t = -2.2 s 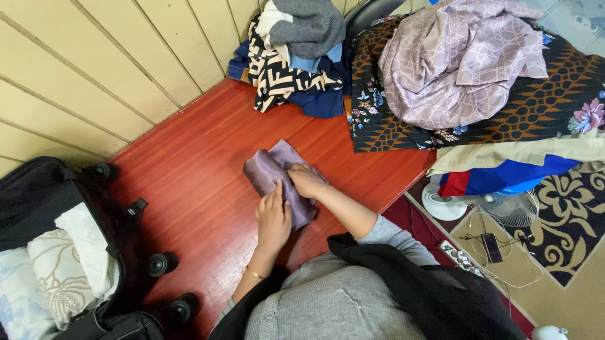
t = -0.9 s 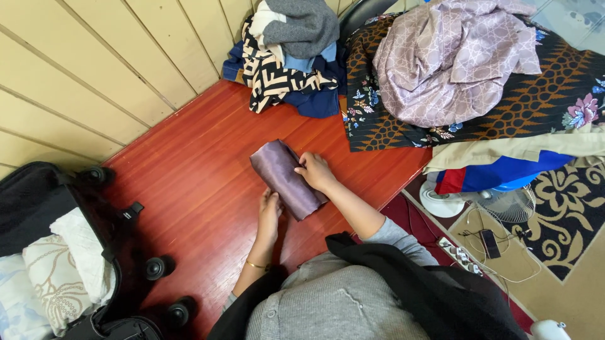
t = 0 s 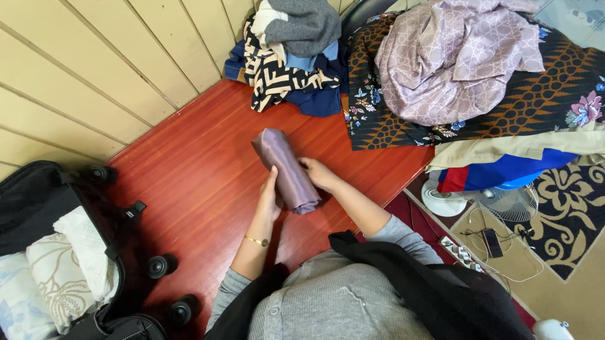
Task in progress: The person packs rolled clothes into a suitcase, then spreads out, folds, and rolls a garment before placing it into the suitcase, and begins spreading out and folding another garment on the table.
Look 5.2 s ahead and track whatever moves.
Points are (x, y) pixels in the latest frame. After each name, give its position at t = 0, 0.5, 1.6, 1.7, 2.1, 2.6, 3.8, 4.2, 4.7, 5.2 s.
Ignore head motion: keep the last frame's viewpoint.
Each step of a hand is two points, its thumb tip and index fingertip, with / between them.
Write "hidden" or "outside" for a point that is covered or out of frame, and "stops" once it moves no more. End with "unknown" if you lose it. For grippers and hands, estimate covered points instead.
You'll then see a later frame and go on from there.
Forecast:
rolled purple satin garment: (285, 171) (253, 193) (253, 197) (257, 193) (264, 196) (261, 194) (259, 199) (258, 203) (254, 212) (253, 214)
left hand: (273, 169)/(286, 170) (242, 193)/(255, 190) (229, 203)/(236, 198) (230, 196)/(233, 199) (234, 200)/(242, 190) (241, 204)/(243, 196) (228, 204)/(217, 198) (253, 212)/(236, 196) (251, 217)/(239, 197) (248, 220)/(248, 200)
right hand: (298, 167)/(292, 164) (266, 185)/(265, 173) (276, 198)/(265, 187) (281, 195)/(269, 183) (292, 197)/(270, 194) (279, 200)/(267, 184) (278, 201)/(266, 186) (264, 210)/(265, 181) (261, 218)/(258, 187) (264, 216)/(261, 182)

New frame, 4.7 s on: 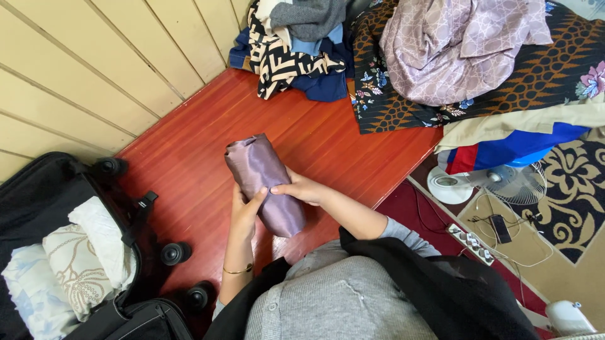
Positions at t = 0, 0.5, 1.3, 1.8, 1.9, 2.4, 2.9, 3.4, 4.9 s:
rolled purple satin garment: (266, 185) (266, 187) (256, 169) (3, 245) outside outside outside outside outside
left hand: (263, 189)/(251, 172) (261, 192)/(259, 174) (250, 170)/(251, 156) outside outside outside outside outside outside
right hand: (273, 190)/(269, 163) (276, 187)/(272, 158) (271, 163)/(258, 165) (252, 187)/(250, 182) (246, 196)/(244, 190) (224, 232)/(218, 223) (216, 228)/(214, 218) stops

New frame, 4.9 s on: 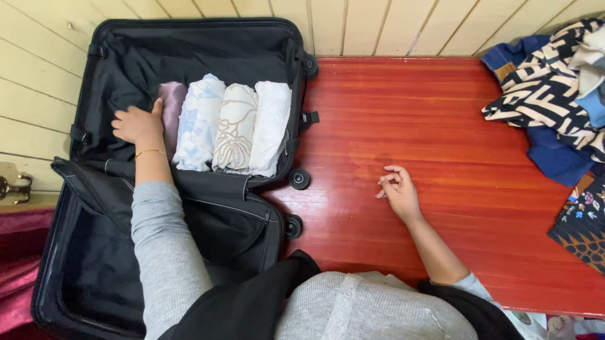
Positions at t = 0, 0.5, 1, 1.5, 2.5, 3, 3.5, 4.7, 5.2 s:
rolled purple satin garment: (171, 118) (171, 115) (223, 118) stops
lilac geometric-patterned shirt: outside outside outside outside outside (483, 203) (474, 208) (495, 204) (534, 191)
left hand: (161, 100)/(133, 113) (187, 93)/(158, 88) (207, 81)/(208, 71) (495, 188)/(514, 170) (509, 209)/(520, 184) (385, 156)/(362, 141) (368, 149)/(361, 136) (447, 141)/(437, 134) (412, 60)/(413, 57)
right hand: (383, 180)/(385, 170) (387, 177)/(390, 167) (431, 183)/(437, 172) (549, 210)/(578, 204) (558, 200)/(565, 192) (530, 224)/(550, 205) (562, 235)/(568, 225) (555, 222)/(556, 217) outside

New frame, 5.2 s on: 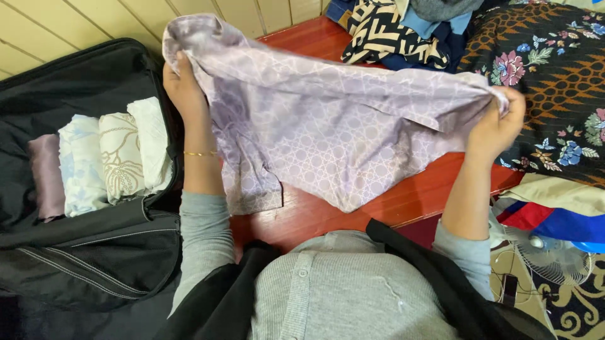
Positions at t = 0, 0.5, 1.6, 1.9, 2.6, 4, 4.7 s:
lilac geometric-patterned shirt: (326, 123) (338, 124) (339, 152) (341, 149) (331, 159) (304, 116) (303, 114)
left hand: (183, 57)/(189, 52) (250, 130)/(223, 118) (264, 166)/(251, 155) (276, 101)/(269, 94) (207, 103)/(208, 108) (238, 114)/(212, 99) (263, 130)/(244, 115)
right hand: (494, 98)/(495, 93) (414, 141)/(445, 116) (432, 161)/(435, 163) (425, 158)/(435, 151) (453, 147)/(457, 141) (406, 139)/(415, 140) (401, 164)/(412, 136)

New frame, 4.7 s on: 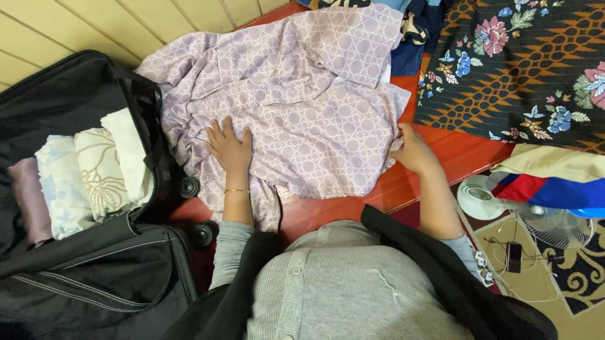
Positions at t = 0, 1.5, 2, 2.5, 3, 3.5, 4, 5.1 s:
lilac geometric-patterned shirt: (284, 111) (289, 113) (292, 114) (293, 119) (294, 120) (285, 119) stops
left hand: (248, 130)/(227, 117) (254, 145)/(232, 131) (255, 146)/(233, 131) (256, 145)/(235, 131) (253, 144)/(232, 129) (254, 143)/(236, 127) stops
right hand: (391, 152)/(401, 123) (369, 94)/(382, 64) (400, 47)/(401, 51) (413, 50)/(423, 58) (397, 83)/(414, 88) (378, 87)/(397, 85) (403, 73)/(421, 60) (403, 24)/(402, 23)

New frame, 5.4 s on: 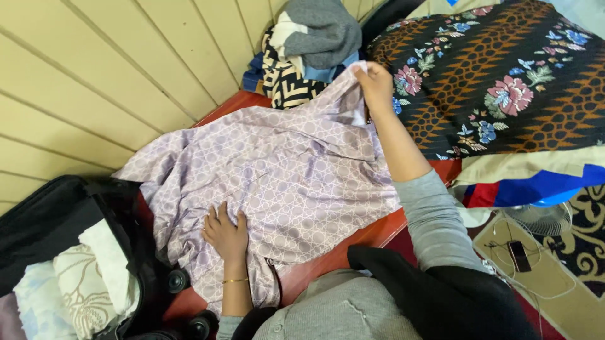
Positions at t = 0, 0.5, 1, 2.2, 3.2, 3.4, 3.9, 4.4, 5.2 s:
lilac geometric-patterned shirt: (269, 184) (269, 187) (270, 183) (272, 181) (287, 189) (282, 190) (269, 197) (271, 202) (267, 205)
left hand: (242, 213)/(223, 203) (242, 215)/(224, 204) (264, 218)/(241, 204) (239, 270)/(223, 278) (235, 259)/(217, 272) (229, 263)/(222, 259) (180, 315)/(177, 304) (228, 276)/(219, 281) (232, 275)/(226, 277)
right hand: (355, 69)/(354, 67) (334, 141)/(335, 119) (315, 188)/(317, 164) (387, 171)/(398, 168) (411, 175)/(423, 170) (407, 173)/(414, 166) (419, 134)/(418, 126) (360, 130)/(366, 119) (343, 88)/(345, 86)

